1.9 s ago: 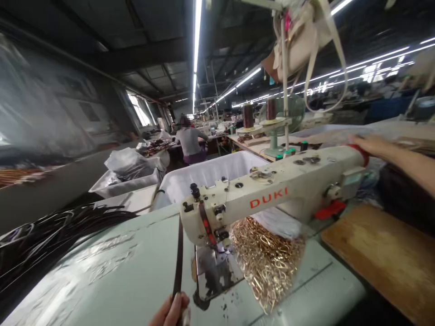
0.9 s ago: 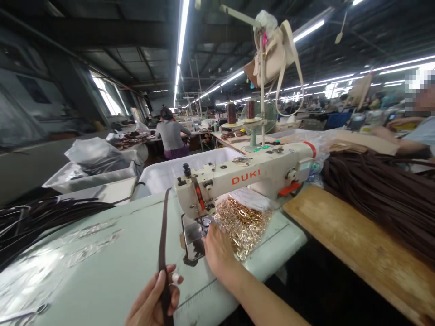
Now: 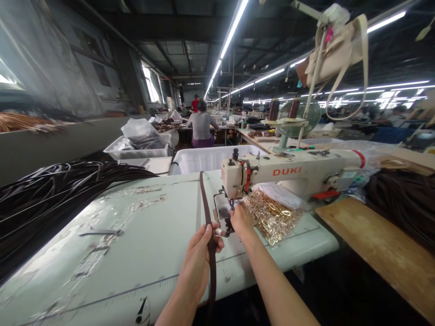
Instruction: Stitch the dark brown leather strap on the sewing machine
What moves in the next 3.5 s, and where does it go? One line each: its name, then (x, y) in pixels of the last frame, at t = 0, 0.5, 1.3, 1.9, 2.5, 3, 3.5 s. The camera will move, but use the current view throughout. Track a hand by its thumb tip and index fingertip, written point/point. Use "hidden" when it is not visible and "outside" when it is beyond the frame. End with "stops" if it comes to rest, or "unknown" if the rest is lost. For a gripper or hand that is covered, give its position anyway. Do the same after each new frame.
dark brown leather strap: (211, 243) (203, 238) (210, 237) (219, 226) (236, 218) (236, 214) (235, 213)
small metal thread snips: hidden hidden (220, 230) (236, 260) (246, 237) hidden hidden
left hand: (214, 224)/(219, 224) (208, 225)/(208, 221) (213, 232)/(207, 225) (224, 234)/(219, 227) (217, 223)/(221, 212) (220, 204)/(220, 199) (232, 218)/(230, 210)
right hand: (232, 212)/(232, 207) (230, 236)/(237, 239) (219, 229)/(223, 234) (238, 264)/(228, 246) (241, 237)/(244, 230) (242, 222)/(239, 225) (241, 221)/(237, 224)

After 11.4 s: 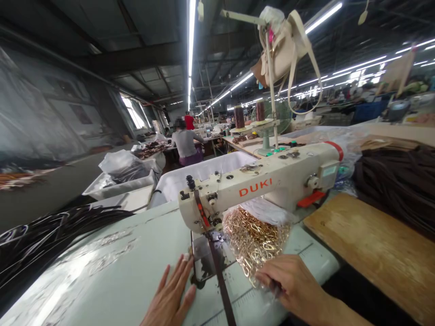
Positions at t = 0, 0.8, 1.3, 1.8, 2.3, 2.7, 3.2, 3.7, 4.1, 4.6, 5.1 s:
dark brown leather strap: (219, 272) (217, 265) (214, 255) (214, 258) (214, 258) (211, 248) (208, 240) (205, 238) (204, 238) (183, 232) (178, 238)
small metal thread snips: (273, 287) (266, 277) (263, 273) (264, 274) (265, 274) (264, 273) (265, 270) (264, 271) stops
left hand: (192, 294)/(193, 273) (219, 294)/(214, 255) (215, 291)/(211, 252) (217, 295)/(214, 256) (220, 288)/(213, 256) (215, 270)/(213, 250) (207, 240)/(208, 243) (208, 239)/(210, 231) (203, 242)/(208, 239) (189, 252)/(208, 239) (193, 259)/(207, 240)
right hand: (262, 276)/(267, 289) (253, 265)/(247, 264) (256, 263)/(247, 259) stops

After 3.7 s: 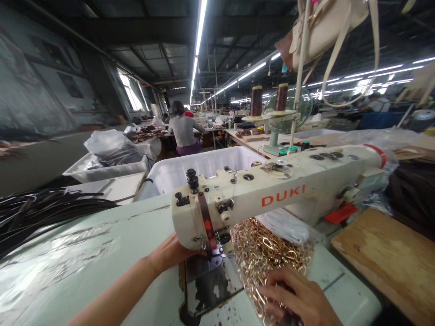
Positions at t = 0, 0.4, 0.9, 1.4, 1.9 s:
dark brown leather strap: (203, 253) (201, 252) (174, 242) (166, 250) (160, 250)
left hand: (206, 254)/(210, 241) (199, 257)/(205, 252) (179, 269)/(206, 252) (184, 281)/(205, 253) (189, 267)/(205, 262)

